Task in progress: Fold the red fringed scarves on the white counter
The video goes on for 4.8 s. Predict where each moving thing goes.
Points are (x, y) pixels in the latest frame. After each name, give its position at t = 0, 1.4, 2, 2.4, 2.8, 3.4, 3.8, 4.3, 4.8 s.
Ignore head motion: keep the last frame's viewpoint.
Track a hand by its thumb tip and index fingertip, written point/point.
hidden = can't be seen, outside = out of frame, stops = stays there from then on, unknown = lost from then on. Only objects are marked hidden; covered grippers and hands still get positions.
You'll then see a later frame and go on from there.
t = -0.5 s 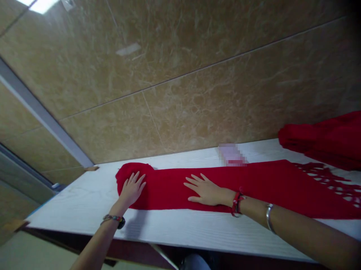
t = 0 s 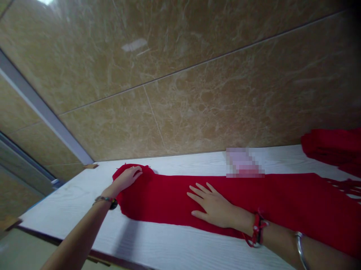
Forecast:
red fringed scarf: (183, 199) (209, 192) (225, 194) (231, 195) (234, 195) (235, 197) (229, 201) (231, 207) (223, 202)
left hand: (141, 172)/(142, 174) (162, 212)/(172, 201) (161, 188)/(170, 182) (176, 207)/(176, 194) (170, 195)/(176, 192) (169, 204)/(172, 198) (166, 211)/(170, 210) (168, 217)/(170, 209) (166, 193)/(167, 181)
right hand: (191, 214)/(186, 194) (196, 210)/(184, 201) (194, 220)/(186, 199) (199, 199)/(188, 195) (199, 199)/(190, 195) (194, 208)/(191, 208) (198, 223)/(195, 225) (200, 234)/(183, 224) (200, 243)/(182, 225)

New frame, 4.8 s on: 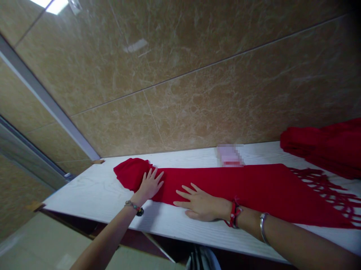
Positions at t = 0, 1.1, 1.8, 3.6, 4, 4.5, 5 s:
red fringed scarf: (197, 180) (190, 182) stops
left hand: (163, 182)/(164, 173) (174, 181)/(177, 172) (175, 177)/(177, 169) stops
right hand: (186, 215)/(173, 204) (186, 215)/(174, 203) (182, 199)/(177, 186) (283, 197)/(273, 181) (225, 195)/(220, 177) (269, 191)/(262, 178) (222, 203)/(216, 186)

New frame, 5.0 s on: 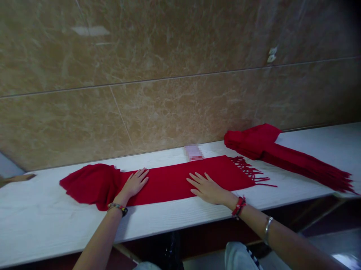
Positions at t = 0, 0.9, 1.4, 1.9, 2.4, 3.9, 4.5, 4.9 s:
red fringed scarf: (164, 184) (164, 184) (164, 180) (166, 181) (170, 179) (178, 168) (183, 169) (169, 174)
left hand: (148, 178)/(149, 171) (157, 179)/(159, 171) (164, 167)/(166, 167) (169, 164)/(170, 164) (168, 165)/(167, 163) (226, 153)/(229, 150) (216, 177)/(217, 167) (190, 183)/(200, 176)
right hand: (192, 192)/(187, 180) (180, 199)/(173, 197) (169, 197)/(168, 197) (177, 197)/(175, 196) (174, 197)/(174, 199) (254, 179)/(245, 176) (252, 180)/(245, 175) (237, 180)/(226, 177)

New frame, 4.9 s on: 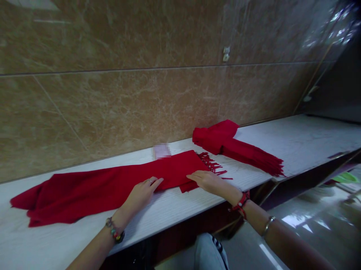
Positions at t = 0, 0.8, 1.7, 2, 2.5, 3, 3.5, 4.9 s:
red fringed scarf: (118, 186) (117, 187) (117, 188) (118, 190) (120, 190) (120, 190) (123, 191) (141, 189)
left hand: (151, 189)/(163, 180) (175, 185)/(176, 175) (163, 189)/(168, 186) (166, 192)/(171, 189) (167, 195)/(173, 191) (179, 187)/(181, 177) (177, 186)/(173, 172) (45, 189)/(47, 183)
right hand: (196, 180)/(187, 178) (185, 177)/(184, 178) (190, 180)/(189, 181) (194, 183)/(189, 183) (198, 184)/(193, 185) (188, 177)/(184, 172) (182, 168)/(181, 158) (164, 174)/(164, 163)

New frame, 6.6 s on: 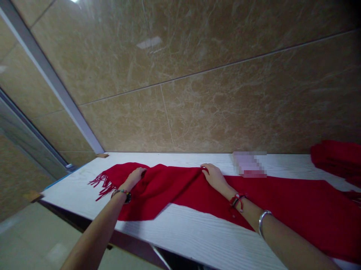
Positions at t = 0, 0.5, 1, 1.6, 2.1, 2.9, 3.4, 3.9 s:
red fringed scarf: (192, 189) (194, 190) (191, 188) (192, 187) (202, 186) (202, 191) (210, 187) (213, 183)
right hand: (204, 170)/(199, 167) (204, 170)/(200, 167) (202, 167)/(199, 167) (219, 180)/(215, 172) (237, 179)/(231, 179) (229, 194)/(223, 187) (229, 197)/(219, 188) (230, 198)/(225, 186)

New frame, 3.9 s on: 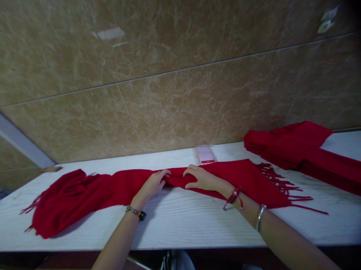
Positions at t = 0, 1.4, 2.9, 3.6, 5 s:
red fringed scarf: (175, 178) (177, 178) (172, 178) (168, 180) (166, 184)
left hand: (164, 181)/(172, 175) (170, 186)/(173, 181) (173, 191)/(170, 193) (153, 183)/(157, 184) (154, 195)/(156, 194)
right hand: (187, 188)/(183, 179) (192, 184)/(190, 182) (183, 189)/(182, 190) (183, 186)/(183, 188) (180, 195)/(178, 192)

